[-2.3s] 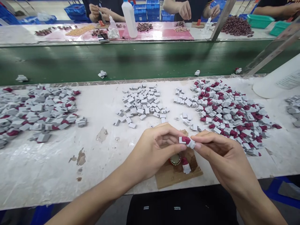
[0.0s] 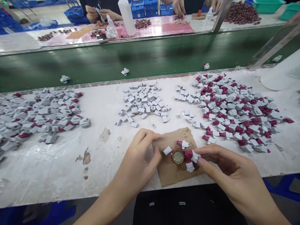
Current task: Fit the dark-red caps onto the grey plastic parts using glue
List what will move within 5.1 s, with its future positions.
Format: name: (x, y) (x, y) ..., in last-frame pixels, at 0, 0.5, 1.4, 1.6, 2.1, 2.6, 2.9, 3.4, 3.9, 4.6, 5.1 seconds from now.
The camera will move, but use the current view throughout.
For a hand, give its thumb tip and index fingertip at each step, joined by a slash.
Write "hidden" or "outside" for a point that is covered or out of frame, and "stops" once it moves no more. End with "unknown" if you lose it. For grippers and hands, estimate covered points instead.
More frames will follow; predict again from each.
grey part with dark-red cap: (193, 156) (190, 158) (182, 158) (181, 159) (192, 145) (190, 142) (181, 133) (136, 66) (38, 53) stops
small grey plastic block: (167, 151) (160, 145) (159, 154) (159, 153) (172, 143) (183, 140) (176, 132) hidden hidden hidden hidden
grey part with dark-red cap: (206, 66) (206, 66) (206, 66) (206, 66) (206, 66) (206, 66) (206, 66) (196, 88) (187, 109) (184, 161) (190, 158)
left hand: (156, 146)/(166, 140) (158, 148)/(162, 145) (156, 156)/(164, 152) (158, 156)/(166, 153) (177, 147)/(177, 143) (189, 144)/(189, 139) (181, 136)/(184, 134) (136, 70)/(135, 69) (148, 86)/(151, 84) (151, 89)/(150, 91) (161, 121)/(163, 119)
right hand: (197, 159)/(194, 153) (198, 163)/(195, 155) (192, 162)/(186, 162) (190, 161)/(184, 161) (198, 146)/(196, 140) (197, 141)/(196, 137) (184, 136)/(182, 132) (146, 71)/(146, 70) (185, 110)/(184, 108) (191, 162)/(185, 164) (194, 161)/(190, 160)

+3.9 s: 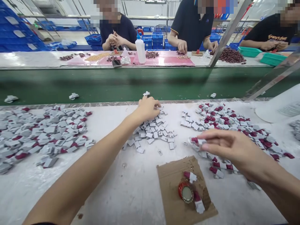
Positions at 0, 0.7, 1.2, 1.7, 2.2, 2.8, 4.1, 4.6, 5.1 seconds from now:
grey part with dark-red cap: (198, 142) (212, 224) (215, 211) (204, 206) (215, 210) (225, 211) (138, 88) (135, 79) (100, 106)
small grey plastic block: hidden hidden (172, 149) (166, 180) (178, 179) (195, 174) hidden hidden hidden
grey part with dark-red cap: (213, 95) (213, 95) (213, 95) (213, 95) (213, 95) (213, 95) (152, 96) hidden hidden
left hand: (156, 111)/(159, 108) (159, 114)/(158, 115) (173, 152)/(173, 149) (166, 183)/(171, 176) (184, 185)/(183, 177) (205, 183)/(203, 172) (145, 100)/(143, 99) (144, 96)/(143, 93) (163, 112)/(165, 112)
right hand: (196, 144)/(194, 139) (207, 205)/(201, 207) (208, 202)/(204, 201) (205, 201)/(201, 204) (208, 193)/(206, 191) (214, 178)/(214, 175) (151, 100)/(150, 95) (194, 92)/(198, 90) (208, 109)/(204, 106)

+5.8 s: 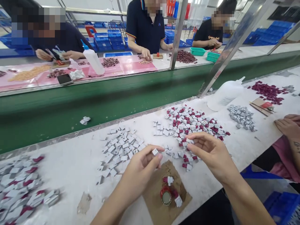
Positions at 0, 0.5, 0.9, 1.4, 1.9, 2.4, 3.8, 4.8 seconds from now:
grey part with dark-red cap: (188, 141) (199, 198) outside outside (165, 219) (163, 196) (167, 198) (143, 127)
small grey plastic block: (155, 152) (176, 176) (173, 202) (147, 198) (155, 188) (164, 174) (169, 174) hidden
left hand: (164, 152)/(164, 152) (190, 175)/(188, 172) (184, 202)/(185, 199) (151, 199)/(150, 193) (159, 190)/(158, 186) (170, 177)/(169, 173) (176, 177)/(173, 171) (145, 128)/(143, 127)
right hand: (186, 143)/(187, 139) (193, 187)/(193, 190) (186, 205)/(182, 196) (182, 209)/(177, 213) (178, 197)/(177, 198) (177, 172)/(177, 169) (182, 168)/(182, 166) (170, 113)/(166, 110)

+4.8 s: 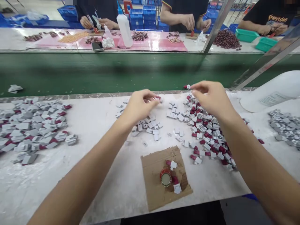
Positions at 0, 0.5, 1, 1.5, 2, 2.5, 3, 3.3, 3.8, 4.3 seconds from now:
grey part with dark-red cap: (158, 99) (149, 83) (105, 84) (105, 84) (105, 84) (105, 84) (105, 84) (105, 84) (105, 84) hidden
grey part with dark-red cap: (187, 87) (178, 89) (178, 154) (171, 182) (170, 185) (193, 157) (188, 160) (190, 148) (139, 78) (142, 65)
small grey plastic block: hidden hidden hidden (171, 135) (162, 144) (177, 149) (181, 154) (180, 144) hidden hidden
grey part with dark-red cap: hidden (213, 88) (213, 88) (213, 88) (213, 88) (213, 88) (213, 88) (213, 88) (187, 79) hidden
left hand: (160, 103)/(158, 102) (150, 83)/(147, 85) (159, 128)/(157, 125) (175, 140)/(173, 133) (167, 149)/(168, 144) (183, 155)/(181, 149) (189, 160)/(189, 157) (185, 150)/(186, 150) (138, 77)/(132, 85) (222, 81)/(212, 71)
right hand: (192, 96)/(187, 92) (179, 89)/(178, 90) (185, 158)/(182, 157) (180, 189)/(174, 191) (177, 188)/(169, 193) (198, 154)/(198, 152) (191, 157)/(190, 155) (188, 148)/(186, 147) (179, 80)/(181, 77) (246, 107)/(243, 102)

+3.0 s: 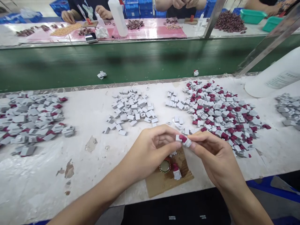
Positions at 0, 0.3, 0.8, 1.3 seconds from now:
grey part with dark-red cap: (185, 141) (187, 127) (132, 62) (131, 40)
small grey plastic block: (179, 138) (177, 129) hidden hidden
grey part with dark-red cap: (196, 73) (196, 73) (183, 65) hidden
left hand: (187, 144)/(187, 141) (184, 134)/(185, 134) (133, 63)/(126, 73) (225, 59)/(213, 51)
right hand: (189, 142)/(189, 140) (186, 132)/(184, 131) (177, 66)/(180, 62) (251, 88)/(248, 82)

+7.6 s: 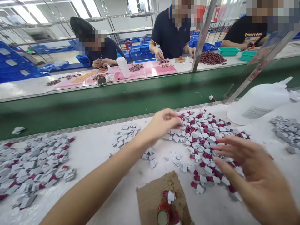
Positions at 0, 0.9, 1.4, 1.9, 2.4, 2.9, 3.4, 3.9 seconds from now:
grey part with dark-red cap: hidden (183, 187) (182, 199) (182, 220) outside (190, 199) (185, 199) (178, 185)
small grey plastic block: hidden hidden (161, 138) (155, 166) (153, 188) (170, 197) (177, 197) (172, 182)
left hand: (180, 119)/(180, 120) (165, 140)/(167, 136) (158, 142)/(162, 137) (156, 167)/(158, 163) (157, 195)/(155, 184) (176, 207)/(172, 194) (183, 204)/(178, 195) (177, 184)/(175, 180)

